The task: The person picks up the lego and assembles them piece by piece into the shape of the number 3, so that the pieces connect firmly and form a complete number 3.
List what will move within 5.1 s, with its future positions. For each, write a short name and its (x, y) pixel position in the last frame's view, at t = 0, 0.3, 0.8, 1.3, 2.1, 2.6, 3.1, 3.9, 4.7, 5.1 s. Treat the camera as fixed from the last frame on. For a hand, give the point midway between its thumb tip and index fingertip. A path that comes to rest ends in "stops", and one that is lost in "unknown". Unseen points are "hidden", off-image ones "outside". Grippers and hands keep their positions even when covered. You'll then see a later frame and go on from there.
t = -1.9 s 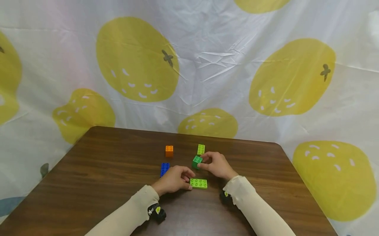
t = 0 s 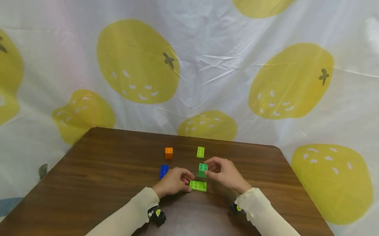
green square Lego brick: (203, 170) (203, 174) (204, 180) (204, 182) stops
right hand: (205, 166) (206, 170) (207, 176) (207, 178) (206, 179) (206, 180) (206, 180) (206, 175) (199, 167) (192, 162)

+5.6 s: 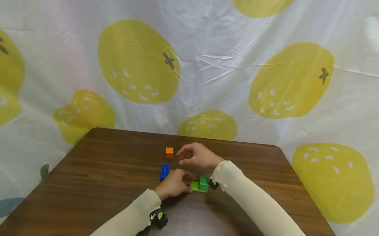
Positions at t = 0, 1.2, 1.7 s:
right hand: (181, 157) (173, 160) (169, 165)

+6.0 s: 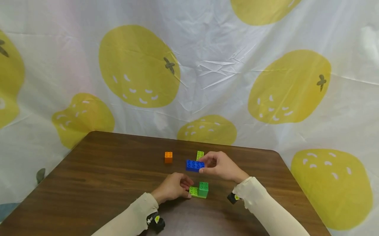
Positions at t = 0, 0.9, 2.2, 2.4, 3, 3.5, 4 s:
blue rectangular Lego brick: (195, 166) (200, 174) (200, 182) stops
left hand: (194, 187) (194, 187) (195, 183) (196, 182) stops
right hand: (201, 164) (206, 172) (205, 180) (205, 181) (205, 182) (205, 182) (204, 177)

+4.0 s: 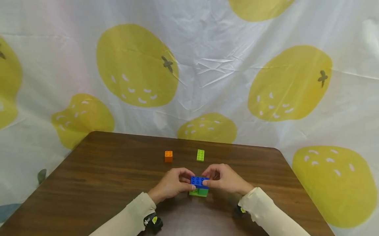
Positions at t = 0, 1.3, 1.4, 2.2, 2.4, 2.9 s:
right hand: (204, 176) (192, 154) (191, 152) (179, 147) (177, 147) (172, 151)

